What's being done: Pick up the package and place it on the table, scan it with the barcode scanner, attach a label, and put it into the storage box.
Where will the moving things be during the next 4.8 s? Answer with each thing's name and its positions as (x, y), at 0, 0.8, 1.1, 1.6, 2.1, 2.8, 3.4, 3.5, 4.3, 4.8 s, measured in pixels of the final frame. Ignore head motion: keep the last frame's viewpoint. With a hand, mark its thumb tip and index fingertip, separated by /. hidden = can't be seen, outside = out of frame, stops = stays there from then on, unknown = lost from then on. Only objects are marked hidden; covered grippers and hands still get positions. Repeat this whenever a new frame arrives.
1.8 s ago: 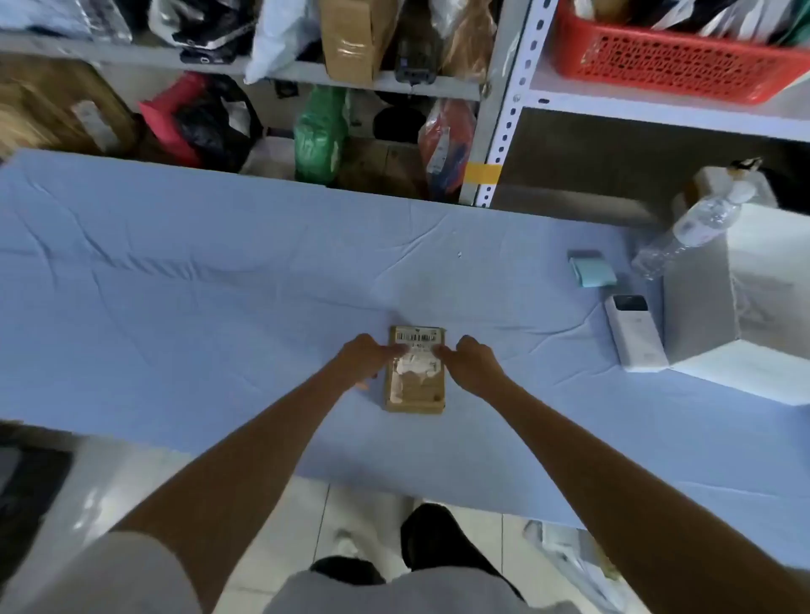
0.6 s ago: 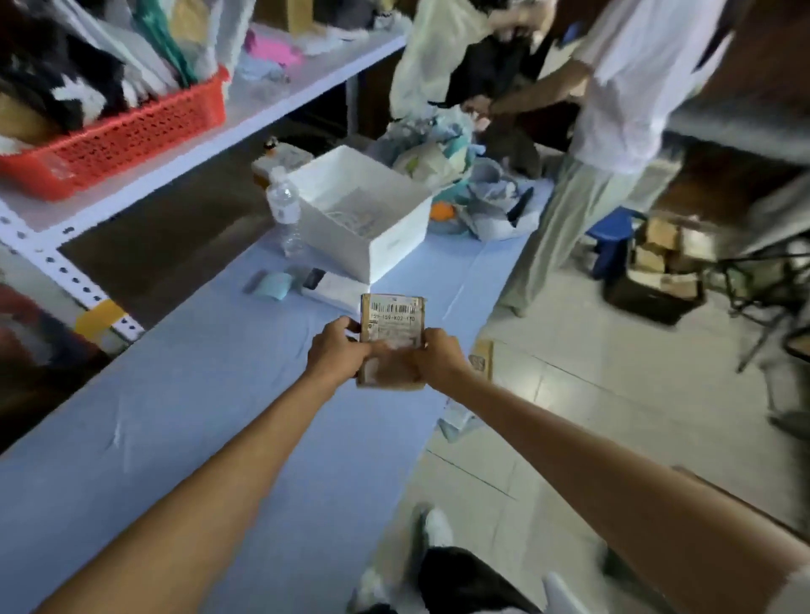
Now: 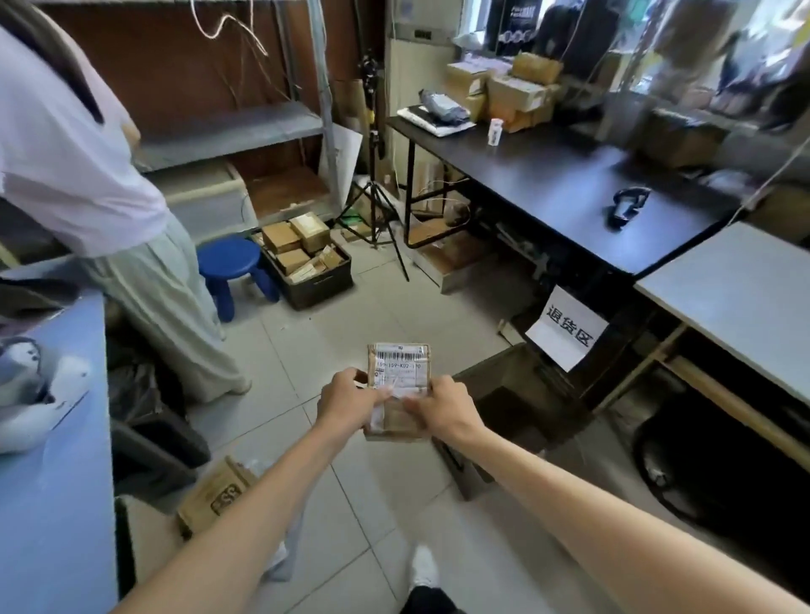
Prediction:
small cardboard box with torn shipping label: (399, 390) (452, 188) (471, 152) (523, 145) (540, 145) (549, 151) (545, 136) (544, 133) (537, 136) (532, 137)
black handheld barcode scanner: (628, 205) (628, 205) (628, 205) (628, 205) (628, 205) (626, 199) (560, 120) (556, 112) (560, 119) (574, 154)
left hand: (390, 388)/(377, 387) (447, 193)/(444, 191) (468, 157)/(465, 159) (519, 148)/(517, 149) (535, 146)/(535, 154) (540, 153)/(539, 159) (539, 141)/(536, 145) (539, 139)/(536, 143) (531, 143)/(531, 143) (520, 125)/(524, 120)
right hand: (408, 395)/(410, 391) (457, 199)/(465, 203) (475, 162)/(483, 169) (525, 155)/(531, 162) (542, 154)/(547, 162) (602, 202)/(636, 205) (552, 126)/(551, 126) (549, 118)/(547, 119) (553, 125)/(552, 127) (565, 161)/(578, 164)

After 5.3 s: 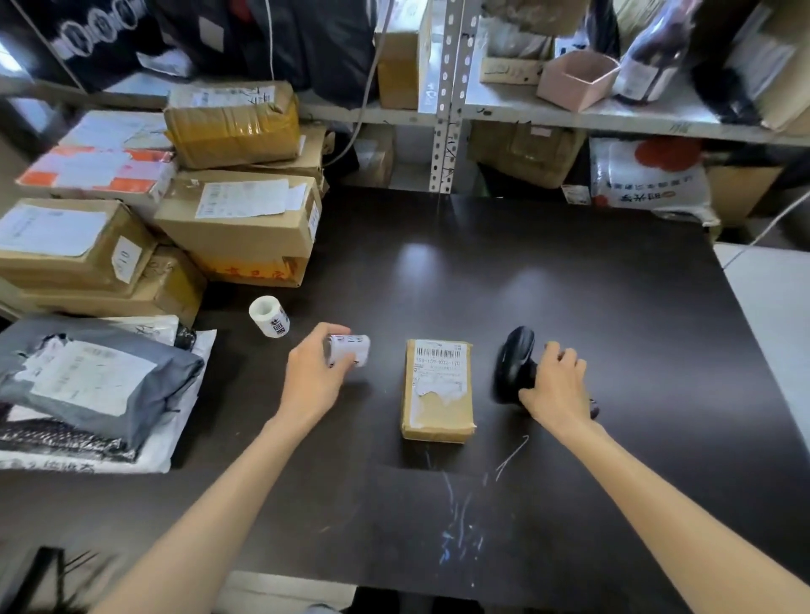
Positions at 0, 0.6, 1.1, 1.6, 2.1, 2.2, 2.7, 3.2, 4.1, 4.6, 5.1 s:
small cardboard box with torn shipping label: (439, 390) (439, 390) (439, 390) (439, 390) (439, 390) (439, 390) (439, 390) (439, 390) (576, 423) outside outside
black handheld barcode scanner: (529, 371) (573, 409) stops
white roll of labels: (348, 349) (417, 380) (415, 383) (403, 387) (341, 368) stops
white sticker with black Chinese characters: hidden hidden hidden (440, 367) (451, 379) (444, 378) (444, 369) (439, 397) (565, 434) outside outside
left hand: (347, 356)/(347, 334) (430, 380)/(426, 375) (438, 395)/(409, 379) (423, 405)/(411, 375) (364, 378)/(322, 348) (416, 376)/(383, 335) (428, 359)/(424, 359) (426, 384)/(417, 389) (556, 411)/(548, 383) outside outside
right hand: (528, 389)/(545, 355) (431, 385)/(431, 361) (434, 380)/(426, 381) (458, 360)/(450, 371) (477, 364)/(472, 379) (468, 363)/(467, 380) (472, 354)/(465, 366) (451, 398)/(465, 389) (579, 447)/(589, 427) outside outside

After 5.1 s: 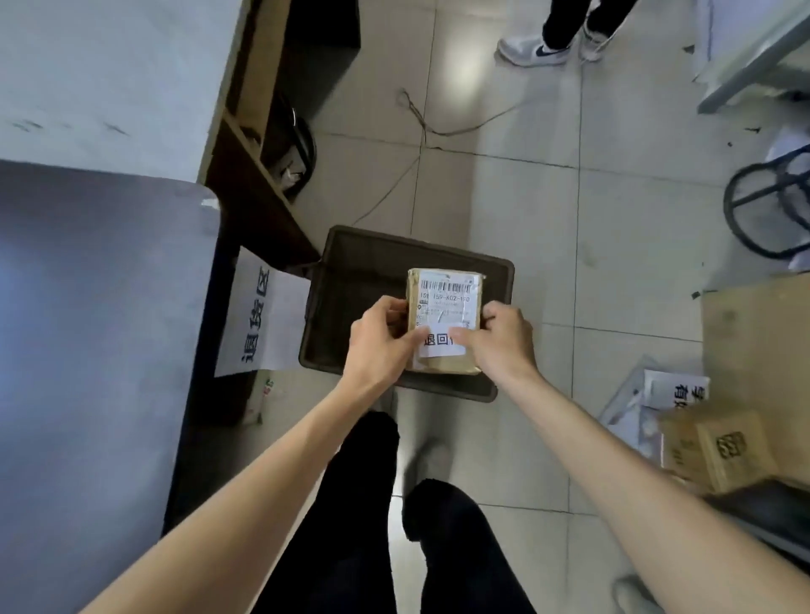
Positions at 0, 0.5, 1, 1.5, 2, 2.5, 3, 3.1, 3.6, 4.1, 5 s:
small cardboard box with torn shipping label: (444, 320) (423, 330) (398, 340) (398, 343) (398, 343) hidden hidden hidden hidden hidden hidden
white sticker with black Chinese characters: (442, 339) (422, 343) (395, 352) (402, 321) hidden hidden hidden hidden hidden hidden hidden
left hand: (426, 328)/(412, 311) (409, 334)/(400, 321) (383, 340)/(378, 329) (400, 275)/(390, 267) outside unknown
right hand: (448, 331)/(463, 327) (427, 335)/(434, 331) (406, 346)/(412, 346) (415, 275)/(427, 274) outside unknown

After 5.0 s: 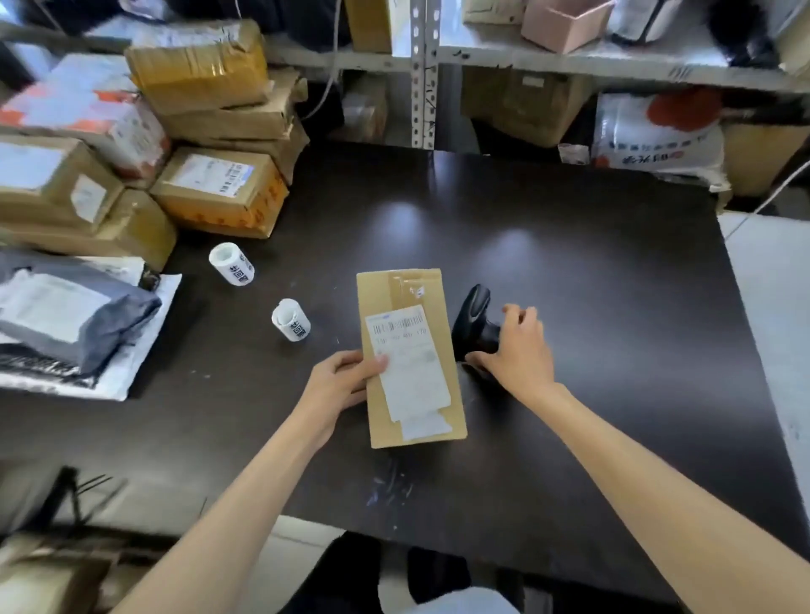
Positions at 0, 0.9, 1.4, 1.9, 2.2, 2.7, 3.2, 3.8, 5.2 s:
black handheld barcode scanner: (478, 332) (479, 374) (471, 380) (495, 347) (504, 348) (516, 367) stops
white roll of labels: (291, 320) (291, 320) (291, 320) (300, 318) (305, 316) (376, 328) (378, 335) (364, 324) (324, 343)
left hand: (385, 358)/(379, 352) (395, 370)/(381, 363) (390, 367)/(384, 365) (322, 311)/(300, 280) (297, 318)/(295, 305) (387, 335)/(382, 313) (384, 329)/(379, 336) (376, 332)/(354, 332) (320, 341)/(306, 328)
right hand: (470, 353)/(506, 315) (446, 371)/(451, 385) (437, 374)/(441, 378) (480, 366)/(505, 346) (490, 373)/(515, 351) (388, 328)/(387, 325) (379, 342)/(387, 327) (378, 329)/(383, 322) (422, 329)/(411, 334)

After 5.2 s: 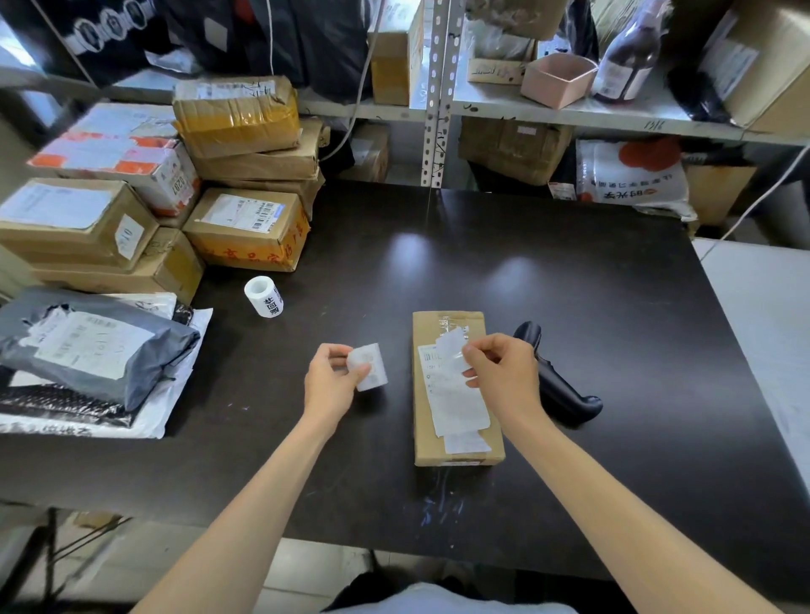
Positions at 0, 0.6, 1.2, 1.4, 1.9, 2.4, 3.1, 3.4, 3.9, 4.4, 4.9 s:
white roll of labels: (367, 367) (351, 372) stops
long brown cardboard box with white label: (456, 387) (456, 387) (456, 387) (456, 387) (456, 387) (456, 387) (612, 447) outside outside outside outside
white sticker with black Chinese characters: (453, 346) (450, 362) (456, 366) (469, 381) (466, 381) (454, 411) (588, 484) outside outside outside outside
left hand: (365, 366)/(350, 354) (454, 361)/(452, 351) (443, 363)/(433, 357) (460, 374)/(446, 354) (452, 369)/(443, 371) (440, 401)/(415, 375) (581, 464)/(577, 407) outside outside outside outside
right hand: (471, 347)/(465, 352) (456, 357)/(449, 357) (474, 367)/(473, 371) (480, 375)/(486, 379) (470, 389)/(487, 370) (464, 405)/(499, 375) (603, 482)/(646, 465) outside outside outside outside

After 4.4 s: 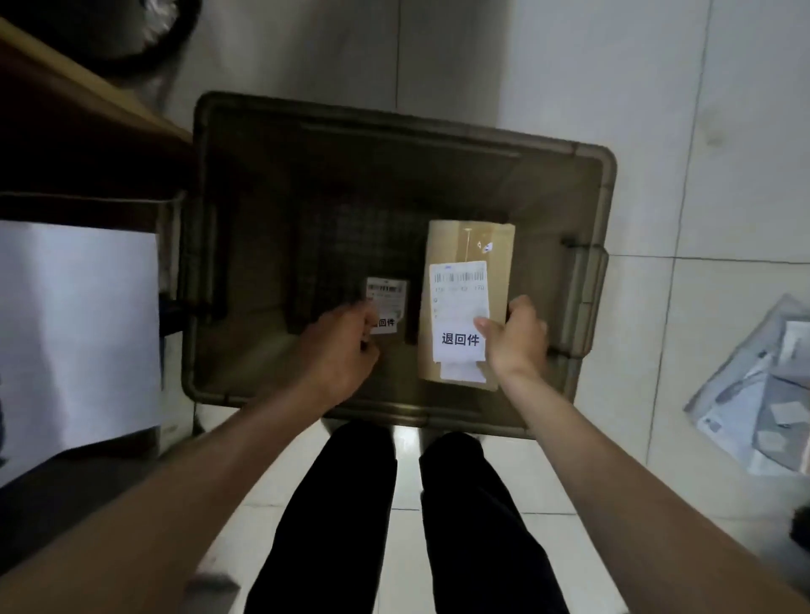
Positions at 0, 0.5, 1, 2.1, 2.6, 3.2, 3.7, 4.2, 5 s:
long brown cardboard box with white label: (464, 304) (443, 299) (438, 380) hidden hidden hidden hidden hidden hidden
white sticker with black Chinese characters: (461, 339) (439, 327) (439, 428) hidden hidden hidden hidden hidden hidden
left hand: (372, 347)/(378, 325) (402, 327)/(403, 314) (377, 357)/(374, 309) unknown
right hand: (484, 314)/(500, 314) (452, 314)/(468, 304) (423, 351)/(440, 300) unknown

